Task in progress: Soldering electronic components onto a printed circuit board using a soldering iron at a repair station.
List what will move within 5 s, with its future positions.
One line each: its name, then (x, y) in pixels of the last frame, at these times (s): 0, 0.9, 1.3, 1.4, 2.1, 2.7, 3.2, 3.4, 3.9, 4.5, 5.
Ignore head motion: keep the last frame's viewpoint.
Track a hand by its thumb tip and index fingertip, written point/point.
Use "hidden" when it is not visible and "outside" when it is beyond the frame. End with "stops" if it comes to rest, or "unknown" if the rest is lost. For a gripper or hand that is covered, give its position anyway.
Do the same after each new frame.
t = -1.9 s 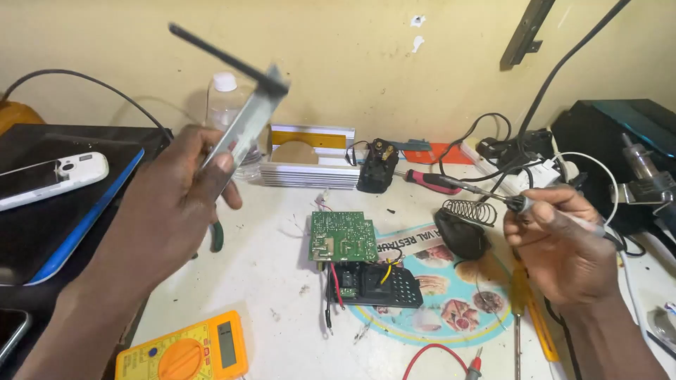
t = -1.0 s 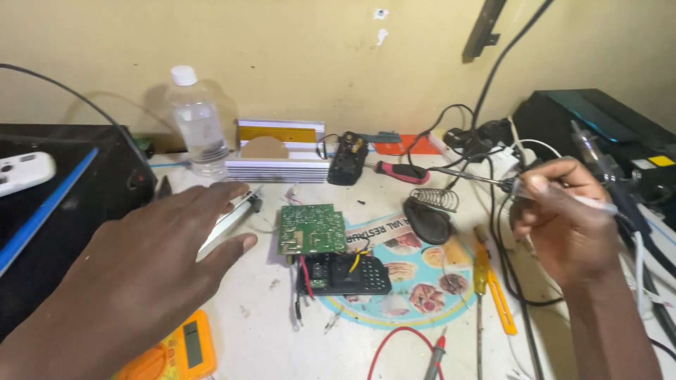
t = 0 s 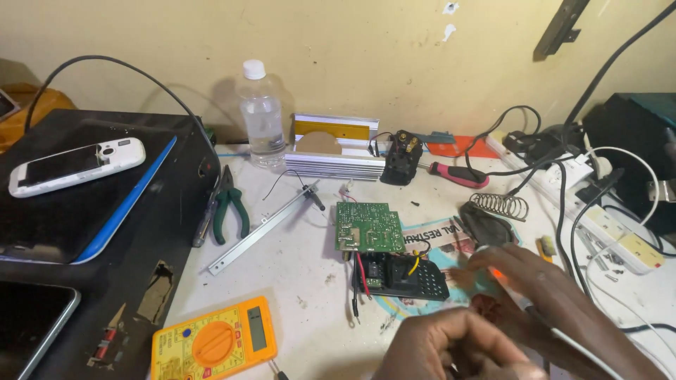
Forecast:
soldering iron: (501, 278) (511, 254) (506, 262) (505, 252) (449, 257) (472, 252) (471, 251) (462, 255) (490, 226) (501, 252) (495, 255)
green circuit board: (368, 228) (368, 228) (368, 228) (368, 228) (377, 237) (380, 259) (394, 267) (390, 264) (393, 266) stops
slotted metal bracket with black rod: (263, 228) (263, 228) (263, 228) (263, 228) (271, 234) (240, 257) stops
black perforated plastic casing: (404, 277) (404, 277) (404, 277) (404, 277) (398, 277) (406, 231) (390, 216) stops
short piece of solder wire: hidden (454, 288) hidden hidden hidden hidden hidden (412, 261) (381, 223) (382, 234) (383, 238)
left hand: (544, 374)/(525, 364) (441, 316)/(443, 312) (384, 257)/(388, 270) (349, 223)/(350, 238) (352, 227)/(357, 229) (353, 244)/(361, 250) (374, 253)/(377, 257) (398, 263)/(399, 264) (368, 233)/(370, 241) (372, 240)/(377, 242) (371, 240)/(376, 243)
right hand: (525, 312)/(464, 275) (467, 281)/(480, 237) (472, 272)/(479, 254) (471, 261)/(481, 243) (398, 286)/(423, 247) (420, 275)/(441, 240) (433, 272)/(441, 242) (420, 265)/(432, 248) (483, 234)/(472, 203) (493, 241)/(486, 245) (479, 243)/(479, 249)

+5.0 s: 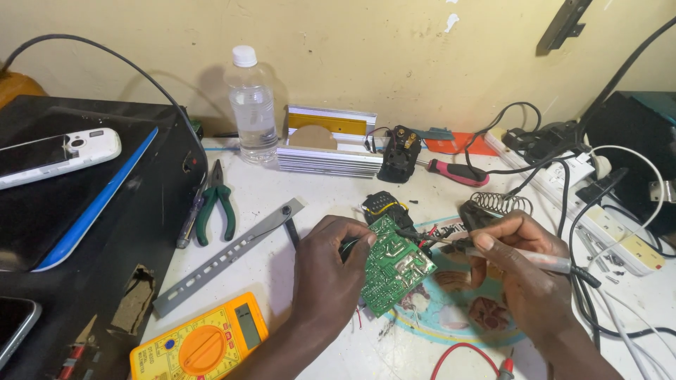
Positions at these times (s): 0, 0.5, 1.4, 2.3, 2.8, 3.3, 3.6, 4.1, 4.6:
soldering iron: (499, 252) (498, 253) (496, 249) (511, 218) (495, 247) (493, 253) (491, 257) (486, 263) (490, 266)
right hand: (481, 240)/(481, 246) (480, 240)/(480, 245) (472, 239)/(476, 243) (513, 209)/(492, 209) (470, 234)/(472, 240) (470, 242)/(472, 247) (468, 248)/(471, 248) (462, 261)/(464, 255) (465, 261)/(467, 257)

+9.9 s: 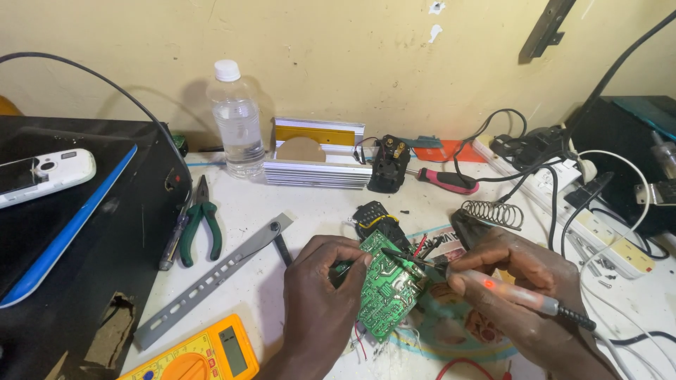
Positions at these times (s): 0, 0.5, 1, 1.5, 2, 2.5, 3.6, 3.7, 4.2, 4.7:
soldering iron: (482, 282) (481, 281) (514, 249) (470, 275) (458, 279) (482, 271) (475, 283) stops
left hand: (367, 257)/(369, 261) (360, 255)/(364, 261) (373, 258)/(375, 249) (401, 284)/(401, 286) (367, 264)/(370, 270) (354, 246)/(356, 244) (354, 250)/(352, 257) (355, 248)/(354, 255) (351, 251)/(349, 259) (351, 251)/(350, 260)
right hand: (457, 278)/(457, 274) (457, 279)/(458, 273) (507, 231)/(494, 224) (431, 286)/(420, 259) (418, 297)/(414, 270) (460, 274)/(442, 242) (457, 271)/(458, 272) stops

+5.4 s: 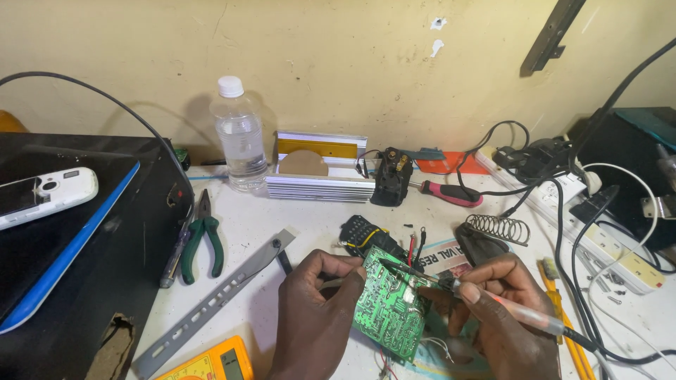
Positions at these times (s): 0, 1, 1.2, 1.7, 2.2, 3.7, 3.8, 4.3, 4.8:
soldering iron: (484, 297) (519, 282) (487, 293) (483, 296) (483, 299) (481, 306) (497, 295) (482, 298) (480, 299)
right hand: (469, 287)/(469, 287) (507, 267)/(505, 277) (473, 277)/(477, 286) (461, 279)/(470, 286) (459, 282)/(470, 287) (452, 285)/(462, 296) (468, 275)/(480, 278) (456, 280)/(468, 286) (453, 280)/(467, 288)

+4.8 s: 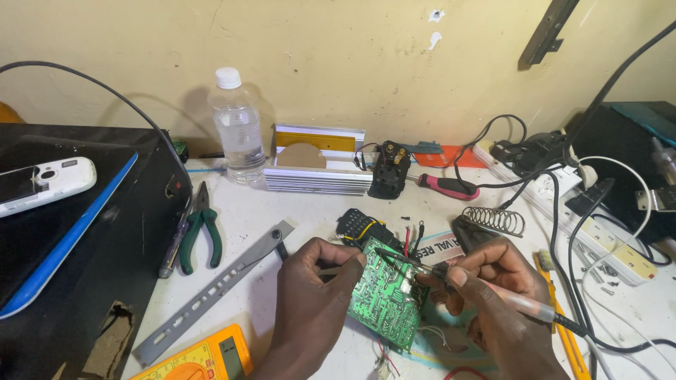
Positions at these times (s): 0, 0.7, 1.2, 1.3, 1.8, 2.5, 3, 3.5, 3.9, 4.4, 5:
soldering iron: (475, 286) (524, 273) (489, 279) (484, 281) (479, 281) (499, 279) (503, 286) (505, 287) (502, 292) (500, 277) (447, 282)
left hand: (359, 258)/(355, 267) (355, 258)/(352, 264) (358, 259)/(353, 266) (359, 257)/(356, 266) (361, 260)/(356, 268) (367, 267)/(361, 274) (368, 270)/(363, 278) (371, 278)/(367, 284) (370, 278)/(363, 285) (364, 269)/(358, 269) (361, 267)/(353, 280)
right hand: (450, 268)/(463, 276) (501, 265)/(504, 266) (463, 269)/(471, 268) (458, 267)/(469, 272) (453, 265)/(462, 271) (479, 266)/(486, 272) (484, 273)/(492, 277) (487, 275)/(493, 279) (483, 279)/(488, 282) (485, 261)/(486, 261) (408, 299)/(418, 261)

